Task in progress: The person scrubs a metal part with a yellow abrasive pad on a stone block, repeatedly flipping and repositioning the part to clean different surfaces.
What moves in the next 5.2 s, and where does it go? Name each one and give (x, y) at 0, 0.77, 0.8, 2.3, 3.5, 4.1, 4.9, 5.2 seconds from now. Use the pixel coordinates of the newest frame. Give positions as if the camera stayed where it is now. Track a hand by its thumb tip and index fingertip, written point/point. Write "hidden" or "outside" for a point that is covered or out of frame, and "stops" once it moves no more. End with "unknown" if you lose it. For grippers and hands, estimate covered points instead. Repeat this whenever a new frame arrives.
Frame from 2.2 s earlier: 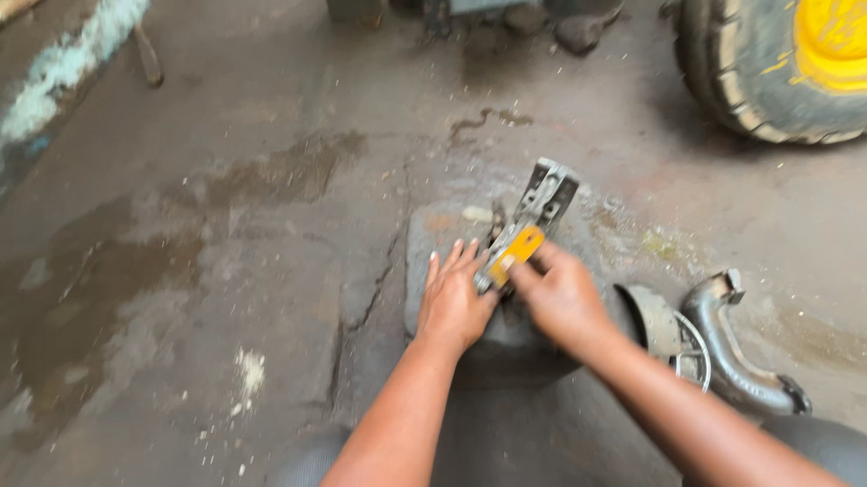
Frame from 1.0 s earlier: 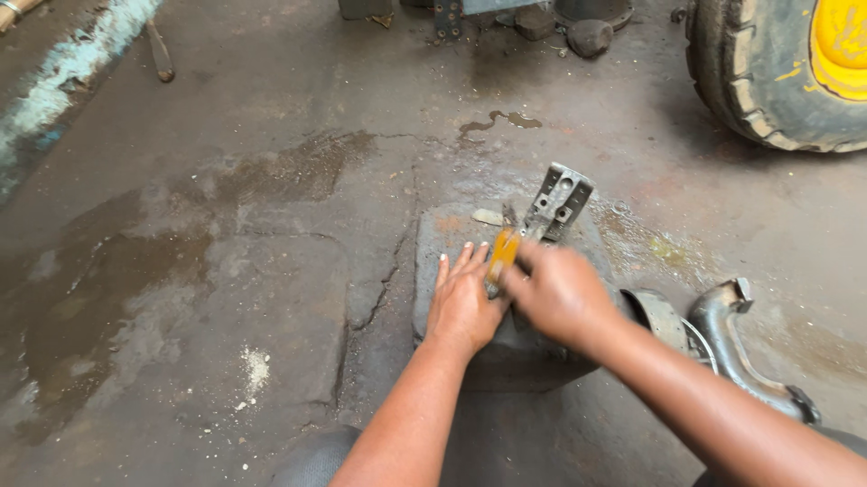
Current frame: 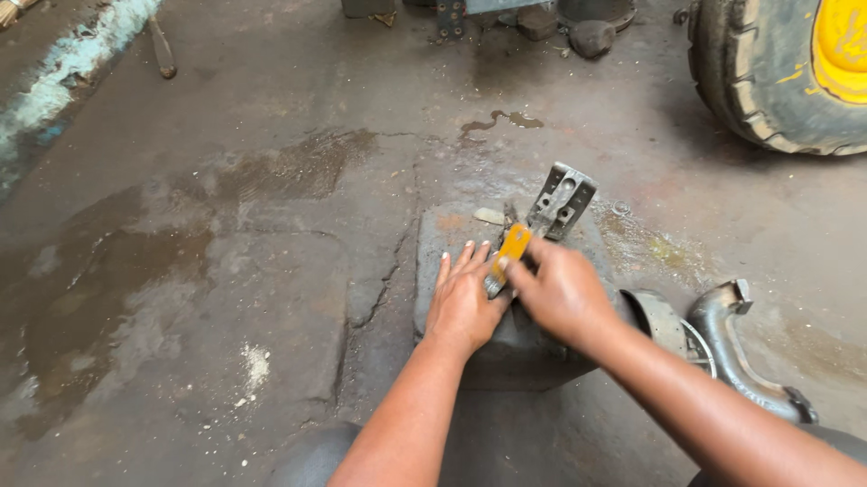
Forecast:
yellow hacksaw blade scraper: (512, 249) (520, 242) (518, 245) (520, 241) (524, 242) (542, 223) (539, 241) (535, 252)
curved metal brake shoe: (540, 223) (543, 221) (541, 223) (542, 218) (544, 216) (531, 239) stops
right hand: (510, 263)/(513, 253) (512, 262)/(517, 252) (513, 262)/(516, 251) (514, 253)/(519, 249) (514, 258)/(525, 257) (531, 240)/(545, 239) (534, 252)/(539, 246) (534, 254)/(532, 256)

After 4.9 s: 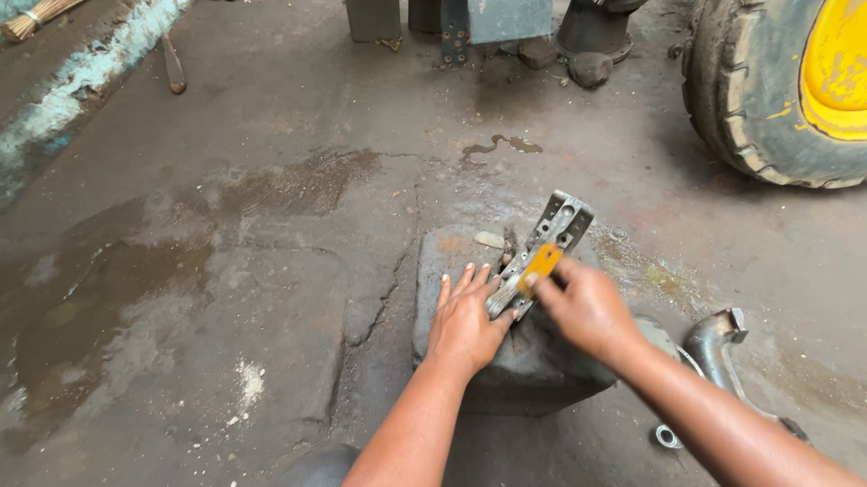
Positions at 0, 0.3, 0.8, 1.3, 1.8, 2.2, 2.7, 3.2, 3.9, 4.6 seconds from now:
yellow hacksaw blade scraper: (540, 266) (536, 277) (585, 248) (592, 251) (552, 262) (557, 256) (552, 258) (544, 265) (565, 256) (552, 258)
curved metal brake shoe: (531, 257) (530, 261) (491, 249) (493, 261) (516, 301) (520, 303) (518, 289) stops
left hand: (513, 316)/(496, 278) (512, 315)/(497, 276) (498, 291)/(490, 242) (487, 297)/(479, 256) (509, 329)/(498, 278) (506, 332)/(497, 296) (511, 318)/(497, 287) (514, 317)/(501, 282) stops
right hand: (535, 278)/(540, 272) (535, 279)/(533, 280) (573, 252)/(571, 255) (581, 258)/(577, 260) (547, 277)/(554, 271) (545, 271)/(553, 264) (542, 274)/(555, 272) (541, 277)/(544, 271) (549, 271)/(553, 267) (545, 272)/(548, 274)

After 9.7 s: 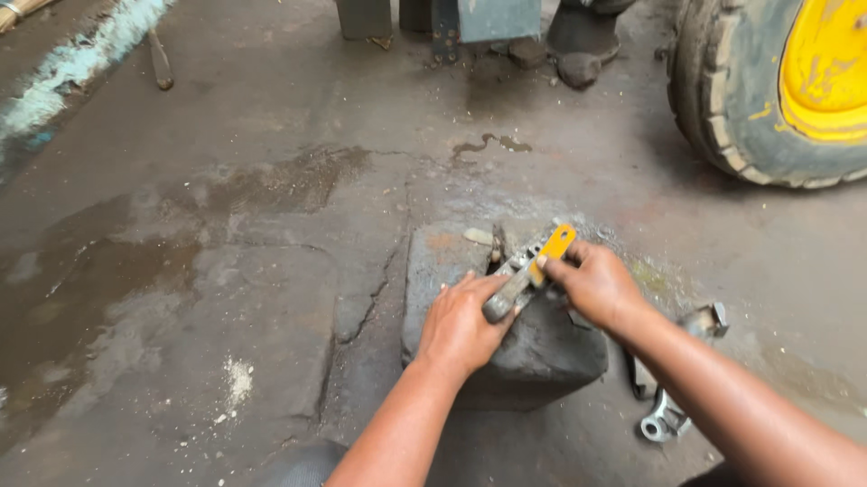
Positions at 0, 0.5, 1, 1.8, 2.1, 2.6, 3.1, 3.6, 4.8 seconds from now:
yellow hacksaw blade scraper: (554, 249) (542, 254) (548, 244) (534, 250) (539, 242) (540, 240) (538, 248) (532, 247) (539, 240)
right hand: (544, 265)/(547, 274) (539, 264)/(541, 268) (534, 257)/(545, 261) (529, 264)/(542, 267) (527, 261)/(542, 262) (532, 266)/(544, 264) (533, 266)/(544, 267) (528, 264)/(545, 265) (528, 256)/(541, 257)

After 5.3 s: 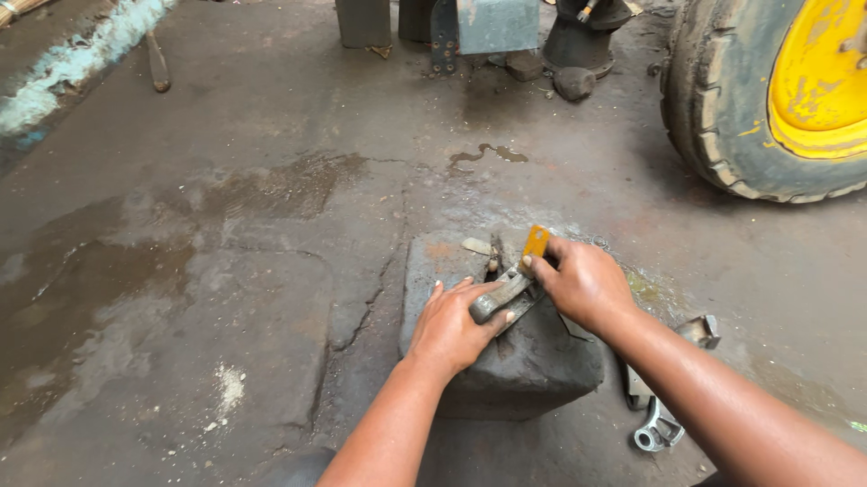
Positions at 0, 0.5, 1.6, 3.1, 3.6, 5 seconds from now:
yellow hacksaw blade scraper: (534, 246) (540, 250) (528, 262) (557, 287) (566, 283) (558, 274)
curved metal brake shoe: (511, 291) (510, 290) (510, 286) (524, 340) (517, 324) (513, 315)
left hand: (514, 318)/(501, 284) (511, 320)/(501, 285) (505, 319)/(491, 285) (501, 368)/(497, 333) (501, 354)/(493, 322) (503, 349)/(491, 318)
right hand: (525, 262)/(541, 265) (534, 270)/(550, 272) (529, 271)/(531, 270) (552, 300)/(560, 300) (556, 293)/(563, 289) (544, 296)/(561, 296)

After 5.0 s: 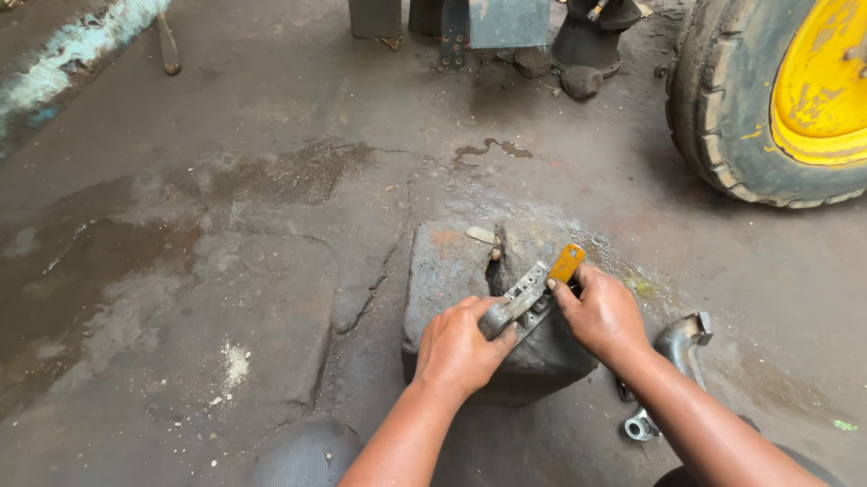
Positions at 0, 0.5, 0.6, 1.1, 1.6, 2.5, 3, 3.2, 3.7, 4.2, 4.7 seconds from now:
yellow hacksaw blade scraper: (566, 265) (561, 269) (572, 260) (569, 258) (570, 246) (558, 233) (560, 236) (560, 237) (556, 238) (571, 235) (569, 229)
curved metal brake shoe: (523, 302) (519, 303) (523, 299) (528, 298) (530, 291) (521, 278) (518, 279) (516, 283) (518, 283) (522, 278) (522, 277)
left hand: (513, 333)/(502, 304) (512, 332)/(505, 301) (512, 333)/(503, 302) (517, 326)/(506, 301) (513, 310)/(502, 284) (504, 303)/(498, 277) (502, 305)/(495, 279) (501, 307)/(500, 276) stops
right hand: (553, 286)/(568, 287) (551, 288)/(559, 279) (556, 280)/(564, 276) (551, 279)/(564, 274) (553, 268)/(559, 261) (543, 253)/(560, 254) (547, 257)/(564, 261) (548, 255)/(559, 253) (544, 260)/(554, 256) (557, 250)/(561, 247) (556, 250)/(566, 246)

